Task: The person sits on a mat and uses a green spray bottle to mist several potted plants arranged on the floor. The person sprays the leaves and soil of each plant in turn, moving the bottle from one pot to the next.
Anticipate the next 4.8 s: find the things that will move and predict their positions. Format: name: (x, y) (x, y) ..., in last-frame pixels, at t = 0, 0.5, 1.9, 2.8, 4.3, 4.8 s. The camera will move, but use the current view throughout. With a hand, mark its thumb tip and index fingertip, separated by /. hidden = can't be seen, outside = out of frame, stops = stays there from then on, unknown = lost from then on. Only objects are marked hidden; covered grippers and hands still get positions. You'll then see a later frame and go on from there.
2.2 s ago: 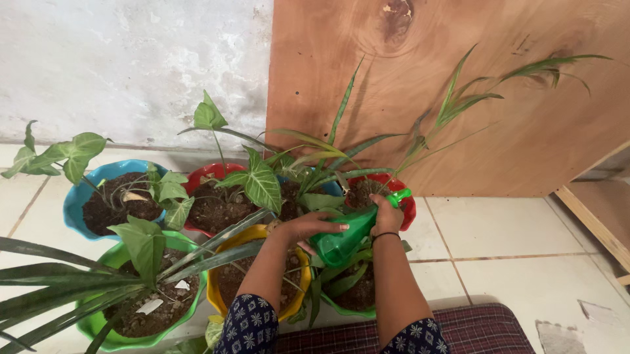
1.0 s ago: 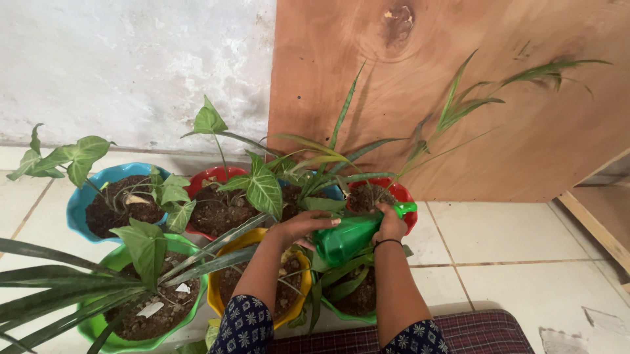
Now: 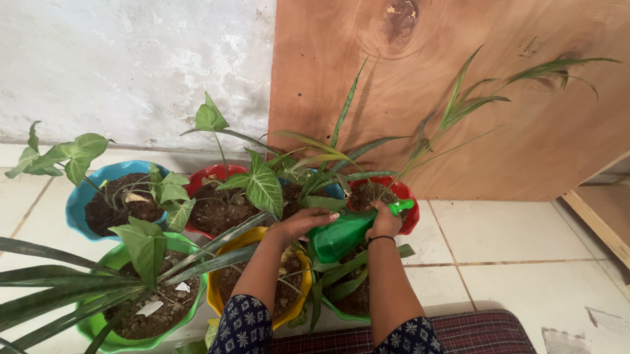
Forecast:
green spray bottle: (350, 231) (347, 228) (331, 252) (292, 267) (260, 222) (206, 243)
left hand: (336, 217)/(326, 212) (329, 210)/(323, 211) (313, 204)/(306, 218) (290, 197)/(282, 201) (243, 166)/(265, 172) (166, 169)/(196, 188)
right hand: (375, 202)/(379, 199) (374, 201)/(373, 200) (331, 209)/(328, 211) (265, 230)/(263, 213) (248, 172)/(251, 160) (174, 198)/(177, 186)

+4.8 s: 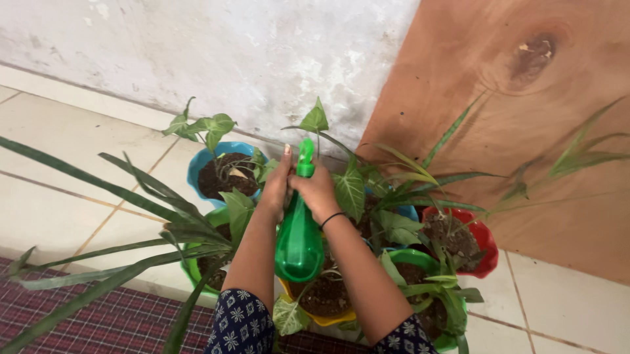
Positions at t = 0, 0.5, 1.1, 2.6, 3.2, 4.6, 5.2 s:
green spray bottle: (300, 223) (304, 240) (313, 233) (292, 252) (289, 262) (381, 275) (413, 257)
left hand: (287, 151)/(300, 173) (313, 177)/(312, 187) (294, 166)/(310, 182) (275, 196)/(267, 218) (289, 207)/(275, 221) (384, 214)/(373, 231) (423, 255)/(405, 239)
right hand: (289, 177)/(293, 167) (301, 190)/(309, 189) (304, 193)/(305, 189) (264, 225)/(257, 219) (265, 224)/(273, 223) (370, 232)/(372, 231) (437, 220)/(438, 219)

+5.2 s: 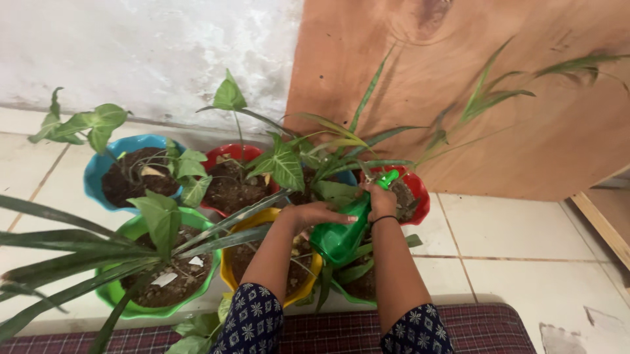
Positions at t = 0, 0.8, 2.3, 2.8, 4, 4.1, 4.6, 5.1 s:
green spray bottle: (348, 224) (366, 213) (393, 235) (403, 323) (279, 272) (271, 267) (215, 222) (228, 226)
left hand: (351, 221)/(337, 208) (359, 208)/(345, 193) (390, 227)/(385, 244) (407, 340)/(393, 345) (296, 286)/(297, 272) (289, 285)/(286, 272) (216, 235)/(214, 224) (223, 242)/(228, 234)
right hand: (364, 184)/(366, 182) (397, 182)/(400, 183) (401, 186)/(400, 190) (398, 263)/(395, 267) (227, 261)/(226, 249) (217, 256)/(219, 246) (163, 202)/(181, 192) (182, 200)/(197, 195)

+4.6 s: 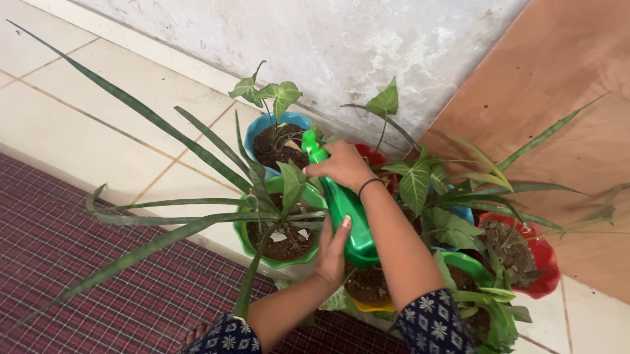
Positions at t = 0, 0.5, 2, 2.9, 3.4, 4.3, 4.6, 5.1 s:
green spray bottle: (344, 206) (350, 214) (403, 219) (527, 254) (545, 246) (535, 292) (514, 292) (536, 310)
left hand: (346, 219)/(337, 207) (346, 227)/(344, 220) (389, 223)/(375, 213) (537, 266)/(505, 263) (549, 257)/(537, 255) (554, 292)/(525, 283) (537, 287)/(509, 287) (555, 314)/(525, 320)
right hand: (310, 172)/(323, 169) (323, 176)/(334, 176) (412, 164)/(419, 170) (563, 205)/(567, 204) (567, 188)/(570, 191) (566, 252)/(559, 255) (550, 259)/(545, 263) (550, 259)/(545, 263)

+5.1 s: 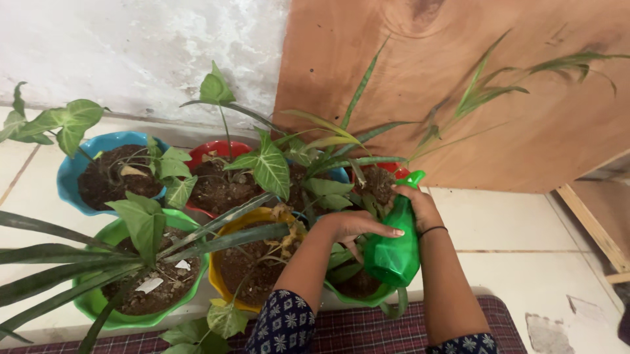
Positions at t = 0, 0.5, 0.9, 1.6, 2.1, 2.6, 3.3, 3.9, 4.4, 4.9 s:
green spray bottle: (397, 234) (367, 290) (356, 296) (354, 211) (337, 226) (323, 243) (252, 195) (223, 199) (207, 212) (217, 217)
left hand: (400, 235)/(392, 246) (376, 279)/(356, 280) (370, 288)/(350, 277) (357, 182)/(365, 199) (352, 212)/(347, 222) (333, 226)/(320, 225) (249, 162)/(260, 163) (214, 159)/(216, 176) (166, 160)/(177, 175) outside
right hand: (396, 187)/(395, 191) (386, 237)/(379, 240) (388, 248)/(381, 247) (355, 155)/(351, 159) (345, 181)/(345, 185) (308, 196)/(309, 198) (225, 138)/(235, 140) (192, 151)/(205, 157) (158, 174)/(164, 170) (155, 196)/(158, 193)

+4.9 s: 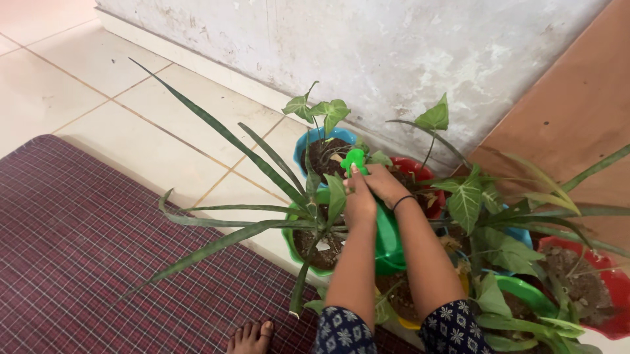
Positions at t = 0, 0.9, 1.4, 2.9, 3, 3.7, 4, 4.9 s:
green spray bottle: (381, 221) (358, 216) (395, 209) (566, 200) (612, 204) outside (599, 327) (549, 304)
left hand: (285, 318)/(272, 304) (269, 326)/(259, 322) (283, 317)/(276, 295) (585, 231)/(569, 181) (624, 240)/(594, 192) outside outside/(581, 330) (575, 329)/(537, 312)
right hand: (348, 183)/(348, 181) (351, 236)/(342, 227) (365, 173)/(367, 165) outside/(620, 156) outside outside outside (586, 274)/(581, 276)

